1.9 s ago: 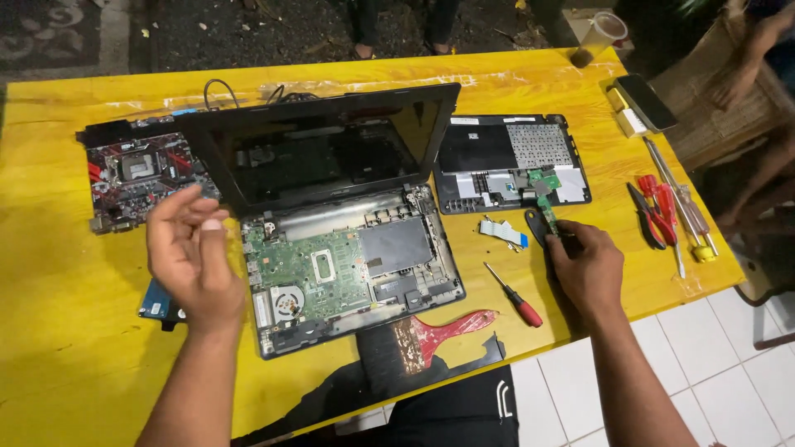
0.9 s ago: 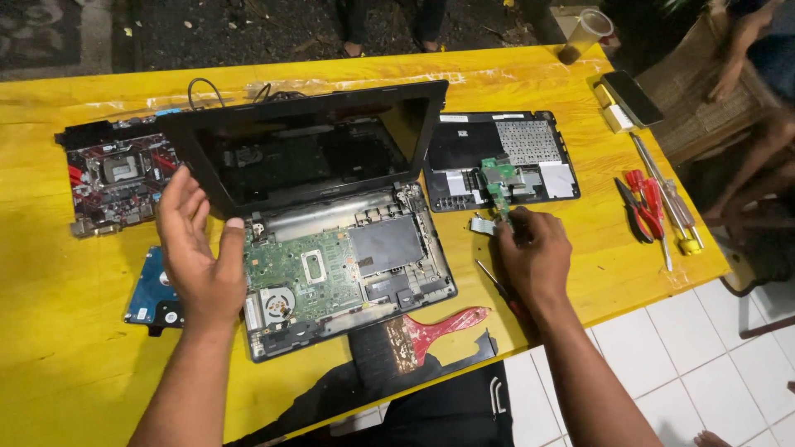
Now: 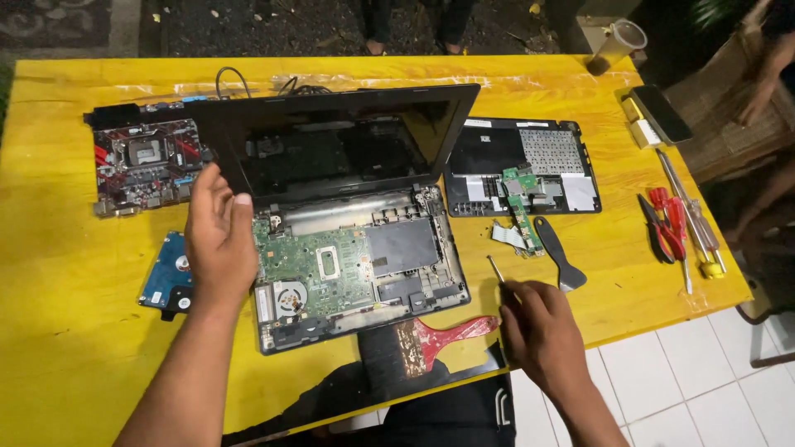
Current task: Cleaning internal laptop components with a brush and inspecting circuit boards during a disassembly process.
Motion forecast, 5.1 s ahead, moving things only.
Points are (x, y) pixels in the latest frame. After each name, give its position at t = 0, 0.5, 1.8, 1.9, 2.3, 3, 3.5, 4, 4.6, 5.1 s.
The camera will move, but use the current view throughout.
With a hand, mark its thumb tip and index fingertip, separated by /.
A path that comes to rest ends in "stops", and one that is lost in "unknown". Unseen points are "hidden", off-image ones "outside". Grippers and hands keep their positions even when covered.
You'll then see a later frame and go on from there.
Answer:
red-handled paintbrush: (419, 345) (419, 345) (424, 349) (427, 350) (461, 310) (471, 208) (449, 220) (449, 229) (478, 243) (476, 291)
left hand: (242, 200)/(214, 167) (247, 200)/(223, 174) (232, 197)/(233, 199) (232, 197)/(235, 187) (241, 193)/(245, 187) (243, 192)/(245, 207) (240, 190)/(246, 197) (242, 190)/(250, 191) (243, 189)/(249, 187) (240, 196)/(250, 184)
right hand: (504, 315)/(507, 283) (496, 322)/(489, 294) (465, 346)/(459, 324) (468, 348)/(460, 329) (532, 306)/(535, 298) (517, 228)/(519, 223) (488, 225)/(481, 222) (493, 233)/(486, 226) (532, 267)/(532, 256) (525, 297)/(512, 289)

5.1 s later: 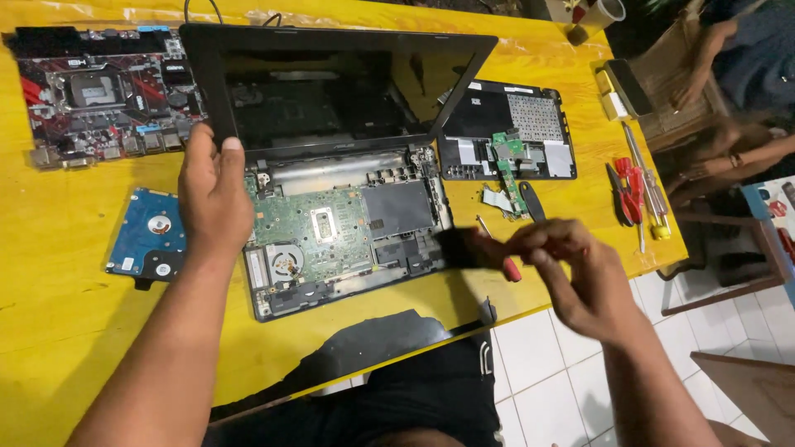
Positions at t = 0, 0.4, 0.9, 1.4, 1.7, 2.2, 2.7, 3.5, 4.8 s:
red-handled paintbrush: (487, 251) (501, 217) (475, 204) (464, 161) (463, 161) (469, 159) (499, 210) (427, 257) (441, 264)
right hand: (532, 256)/(521, 248) (548, 224)/(542, 213) (523, 191)/(515, 183) (508, 150)/(499, 140) (509, 145)/(504, 136) (505, 171)/(499, 159) (525, 221)/(519, 214) (505, 288)/(489, 288) (494, 279)/(489, 268)

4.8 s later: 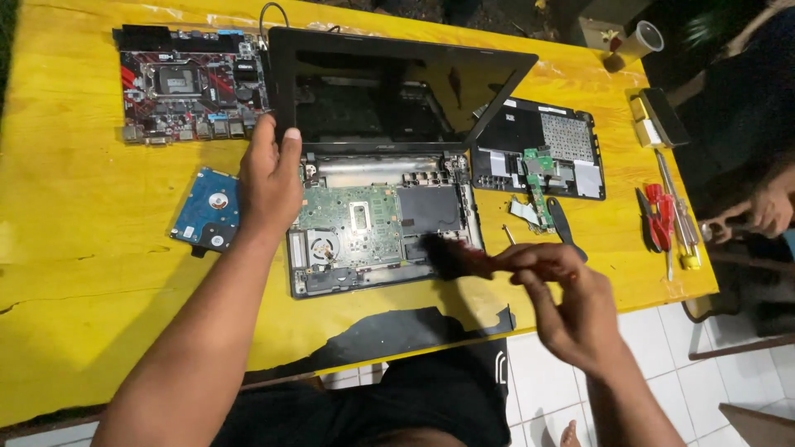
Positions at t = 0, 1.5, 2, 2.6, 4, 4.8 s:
red-handled paintbrush: (471, 260) (465, 170) (379, 174) (396, 195) (428, 207) (435, 185)
left hand: (293, 132)/(291, 126) (293, 129)/(278, 115) (289, 126)/(277, 115) (290, 131)/(284, 117) (362, 230)/(375, 227) (361, 234)/(362, 244)
right hand: (521, 278)/(517, 266) (509, 207)/(501, 206) (429, 199)/(412, 197) (445, 230)/(434, 230) (451, 262)/(441, 247) (447, 235)/(439, 219)

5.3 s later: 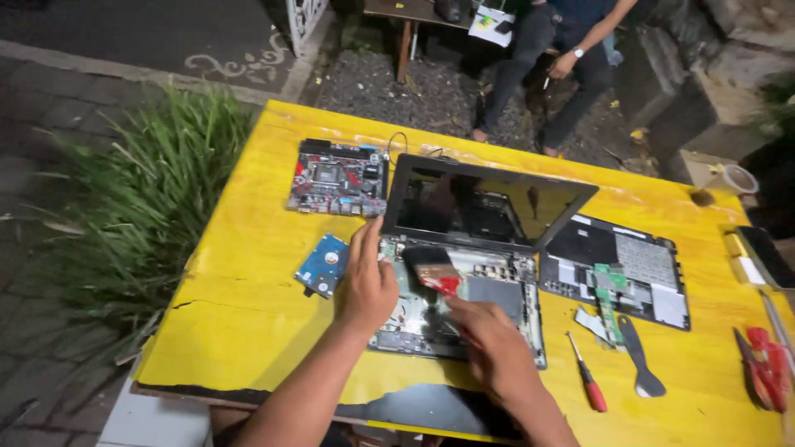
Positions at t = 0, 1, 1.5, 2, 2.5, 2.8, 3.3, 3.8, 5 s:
red-handled paintbrush: (441, 279) (407, 246) (448, 239) (401, 240) (457, 248) (471, 259) (466, 266) (519, 243) (580, 275)
left hand: (384, 259)/(382, 220) (372, 271)/(375, 224) (371, 269)/(372, 223) (367, 270)/(368, 222) (367, 269)/(373, 224) (367, 265)/(374, 223) (369, 267)/(382, 228) (375, 265)/(392, 233) (379, 268)/(389, 231)
right hand: (494, 348)/(463, 310) (456, 263)/(442, 249) (455, 245)/(444, 232) (430, 237)/(418, 224) (468, 246)/(456, 233) (478, 257)/(464, 242) (488, 263)/(482, 249) (562, 253)/(549, 237) (615, 273)/(610, 265)

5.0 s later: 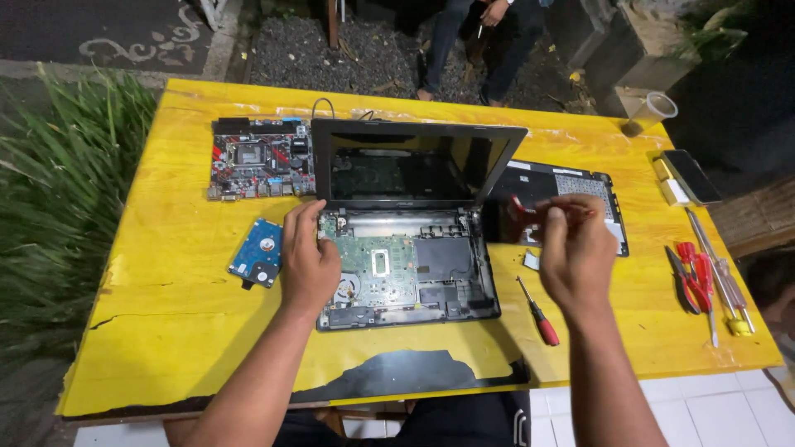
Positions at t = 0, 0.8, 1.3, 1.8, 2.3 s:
red-handled paintbrush: (519, 220) (514, 256) (513, 271) (509, 273) (484, 263)
right hand: (552, 213)/(546, 206) (543, 233)/(543, 226) (541, 240)/(542, 232) (535, 248)/(535, 240) (505, 257)/(506, 248)

